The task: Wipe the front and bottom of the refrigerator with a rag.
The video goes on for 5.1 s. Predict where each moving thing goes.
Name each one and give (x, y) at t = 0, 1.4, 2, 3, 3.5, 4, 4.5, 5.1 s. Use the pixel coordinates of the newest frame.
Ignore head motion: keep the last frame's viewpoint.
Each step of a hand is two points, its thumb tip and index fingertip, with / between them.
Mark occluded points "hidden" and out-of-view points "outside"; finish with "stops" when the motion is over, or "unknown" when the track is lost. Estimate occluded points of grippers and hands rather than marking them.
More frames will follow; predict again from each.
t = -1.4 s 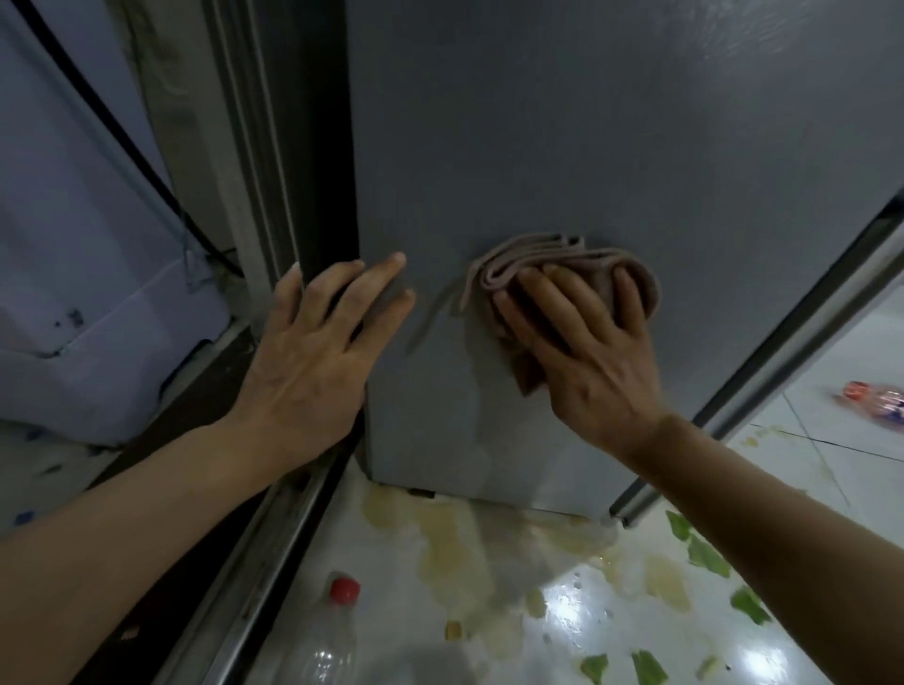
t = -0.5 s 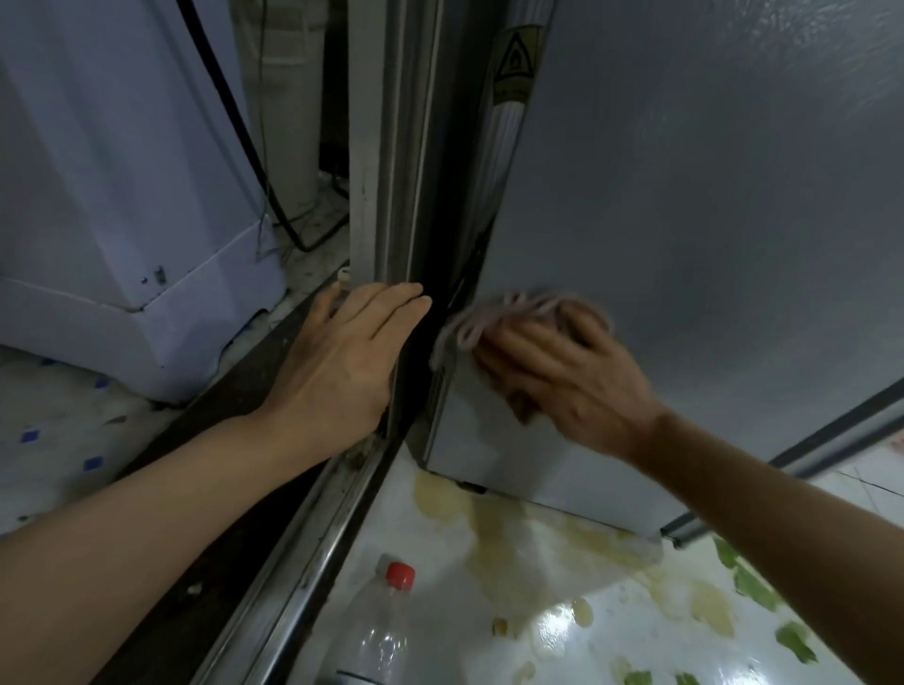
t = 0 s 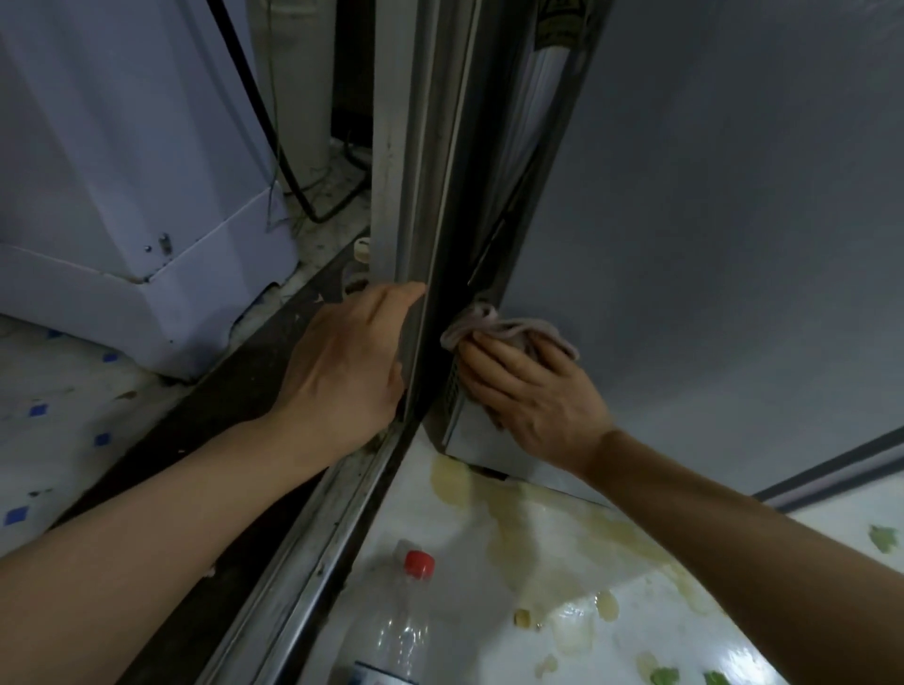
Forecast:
brown rag: (501, 339) (660, 441) (772, 459) (812, 458) (735, 456) (641, 437) (567, 435) (524, 372)
left hand: (395, 355)/(416, 275) (531, 441)/(611, 352) (571, 441)/(653, 385) (557, 456)/(628, 413) (513, 448)/(578, 401) (491, 441)/(540, 393) (434, 437)/(481, 381) (396, 445)/(418, 373)
right hand: (503, 394)/(466, 358) (732, 490)/(650, 460) (790, 484)/(761, 469) (802, 467)/(800, 446) (738, 475)/(709, 445) (652, 460)/(615, 436) (588, 451)/(544, 436) (529, 400)/(500, 371)

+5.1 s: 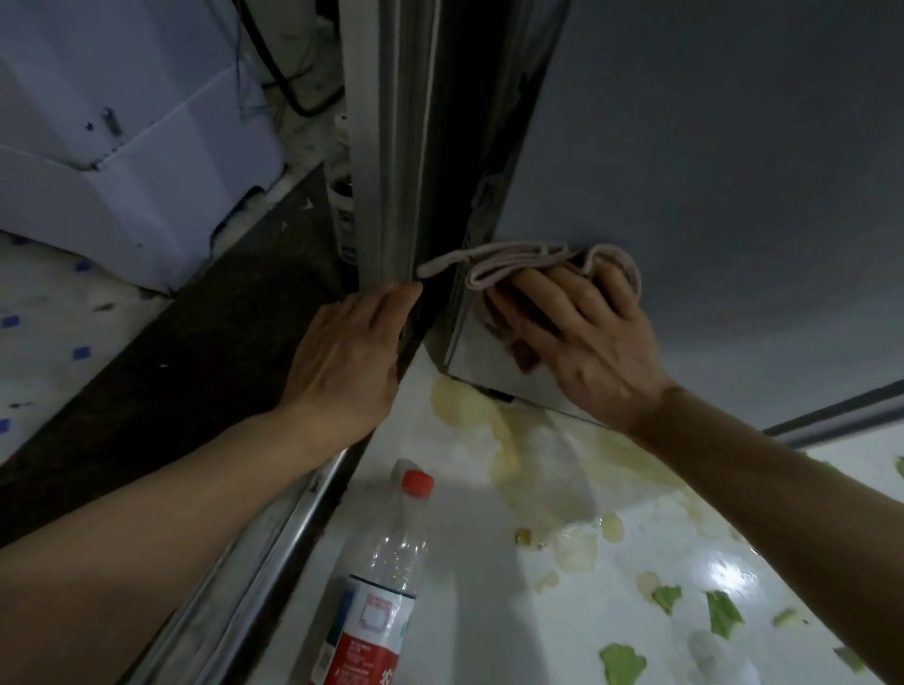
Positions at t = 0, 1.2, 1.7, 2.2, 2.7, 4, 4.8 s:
brown rag: (537, 275) (549, 389) (542, 394) (692, 443) (864, 393) outside outside
left hand: (389, 359)/(412, 277) (412, 378)/(429, 305) (467, 392)/(508, 339) (551, 382)/(590, 354) (759, 384)/(814, 336) outside unknown
right hand: (542, 308)/(509, 274) (608, 413)/(559, 416) (595, 422)/(558, 427) (750, 486)/(700, 469) outside/(860, 396) outside outside

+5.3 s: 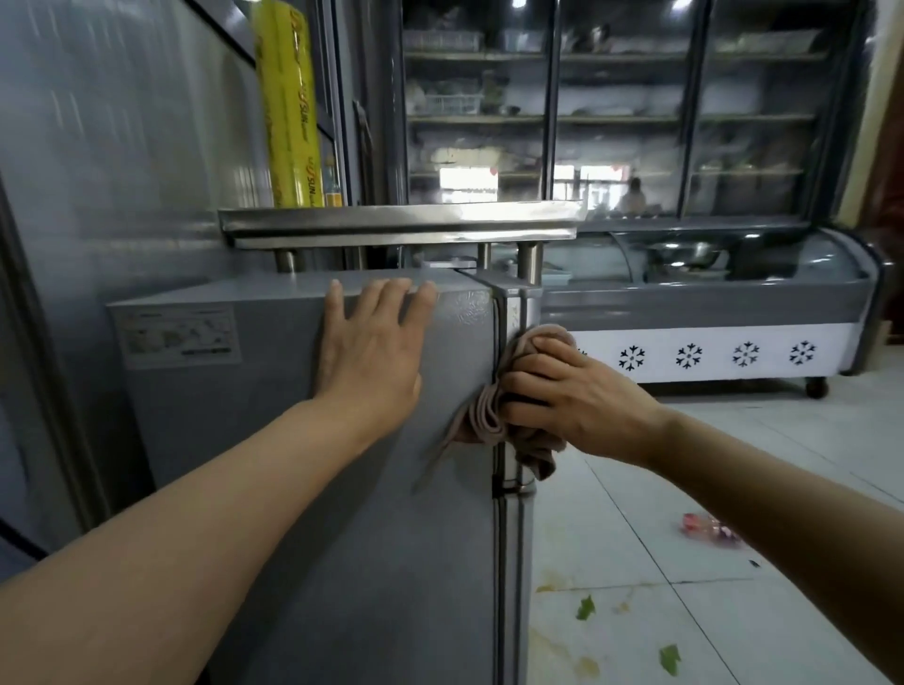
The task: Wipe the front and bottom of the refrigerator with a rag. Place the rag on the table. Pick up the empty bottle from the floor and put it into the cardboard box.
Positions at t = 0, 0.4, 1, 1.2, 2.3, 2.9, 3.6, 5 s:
brown rag: (516, 395) (513, 313) (596, 343) (593, 297) (599, 24) (538, 149) (568, 45) hidden
left hand: (412, 359)/(429, 279) (412, 357)/(432, 272) (473, 297)/(473, 232) (468, 245)/(466, 199) (482, 9)/(479, 10) (520, 104)/(502, 107) (500, 25)/(470, 36) outside
right hand: (527, 415)/(509, 412) (535, 331)/(517, 296) (604, 366)/(606, 311) (608, 318)/(607, 282) (632, 39)/(611, 59) (535, 154)/(539, 159) (582, 91)/(543, 91) outside

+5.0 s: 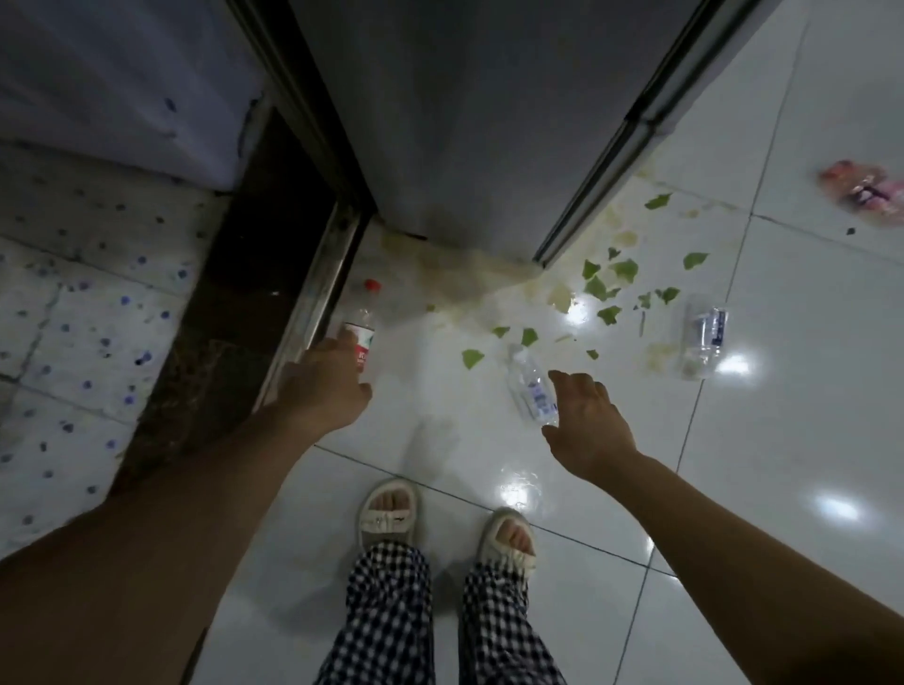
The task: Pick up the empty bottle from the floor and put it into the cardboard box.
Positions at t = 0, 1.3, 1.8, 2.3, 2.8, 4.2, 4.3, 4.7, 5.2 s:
red-capped bottle with red and white label: (360, 332) (363, 331) (455, 351) (731, 379) outside (858, 210) (849, 215) (848, 223) (848, 223)
clear bottle with white cap: (534, 391) (459, 353) (540, 392) (812, 454) outside outside outside outside outside
left hand: (371, 383)/(354, 341) (373, 361)/(343, 329) (450, 388)/(432, 344) (698, 428)/(692, 349) outside (878, 234)/(838, 217) (870, 237)/(829, 225) (869, 242)/(830, 223) (829, 271)/(796, 249)
right hand: (544, 425)/(554, 372) (458, 373)/(478, 334) (530, 412)/(572, 368) (797, 497)/(902, 448) outside outside outside outside outside

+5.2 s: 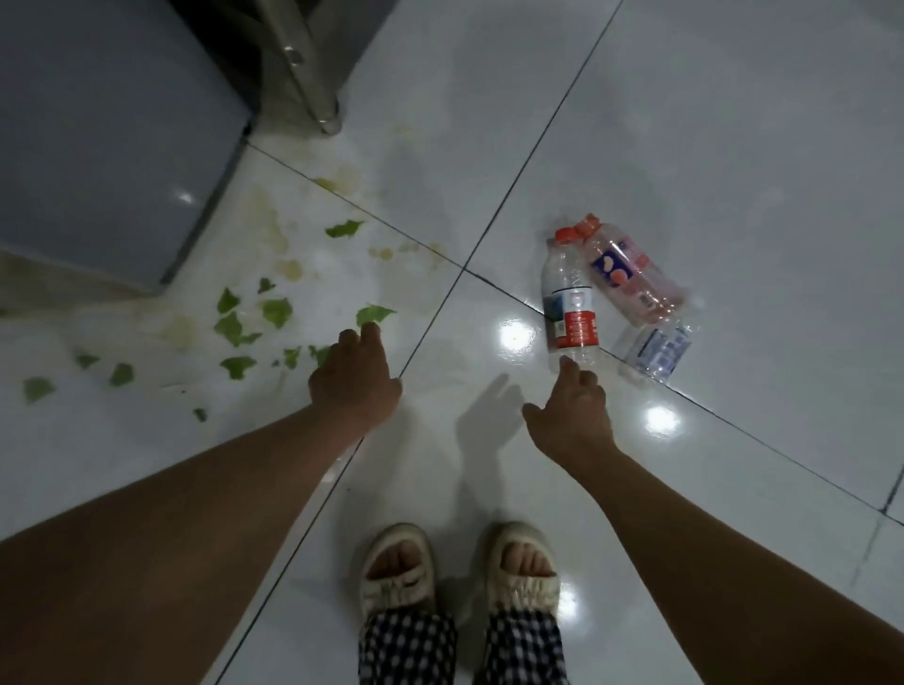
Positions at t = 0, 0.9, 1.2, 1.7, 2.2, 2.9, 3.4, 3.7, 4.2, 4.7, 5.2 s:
clear bottle with white cap: (660, 347) (660, 347) (660, 347) (660, 347) (660, 347) (682, 336) outside hidden hidden hidden hidden
clear bottle with blue label: (350, 406) (353, 407) (391, 414) (512, 322) (567, 297) (582, 300) (837, 132) hidden hidden hidden hidden
left hand: (399, 375)/(373, 333) (363, 440)/(328, 411) (396, 449)/(357, 417) (517, 361)/(475, 316) (590, 324)/(544, 293) (600, 323)/(561, 294) (875, 169)/(832, 87) unknown
right hand: (524, 403)/(562, 359) (455, 456)/(459, 414) (495, 447)/(504, 396) (662, 381)/(691, 324) (699, 351)/(718, 317) (662, 354)/(724, 325) outside unknown

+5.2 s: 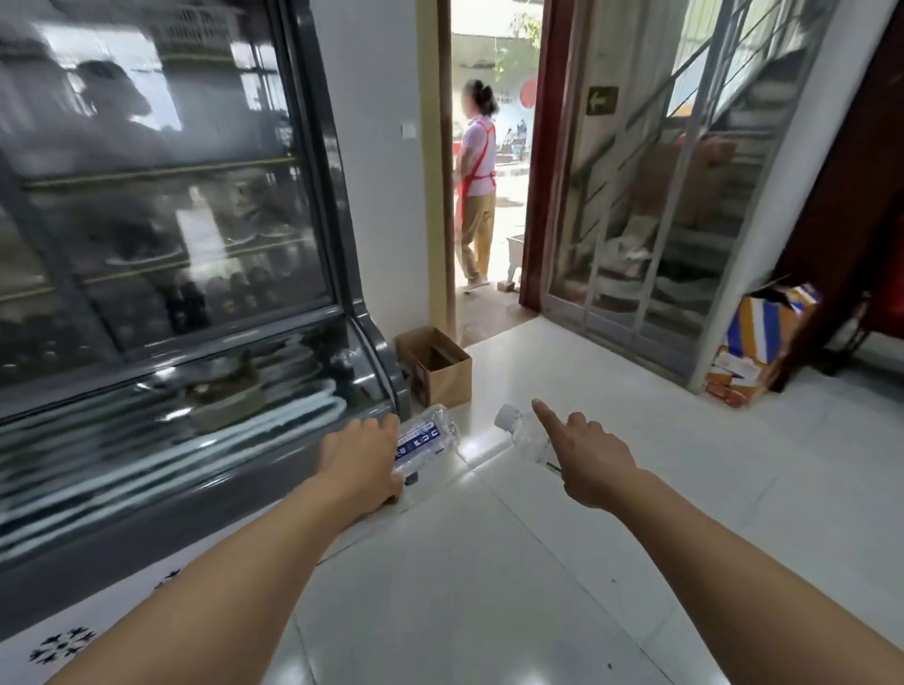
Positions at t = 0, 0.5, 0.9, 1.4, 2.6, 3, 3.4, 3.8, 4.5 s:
clear bottle with white cap: (531, 438) (570, 326) (556, 272) (514, 255) (454, 270) (438, 278) (431, 287) (431, 315) (428, 360)
clear bottle with blue label: (421, 441) (495, 319) (499, 273) (469, 260) (433, 277) (423, 285) (429, 296) (435, 325) (433, 368)
left hand: (404, 465)/(393, 418) (484, 331)/(477, 307) (496, 282)/(484, 268) (466, 268)/(455, 259) (438, 281)/(424, 279) (430, 287)/(416, 289) (436, 293)/(428, 300) (441, 321)/(437, 329) (437, 364)/(438, 373)
right hand: (571, 463)/(539, 390) (593, 337)/(572, 295) (571, 278)/(554, 250) (525, 261)/(510, 239) (462, 270)/(449, 264) (446, 277)/(432, 272) (438, 285)/(424, 284) (438, 313)/(426, 314) (433, 358)/(423, 358)

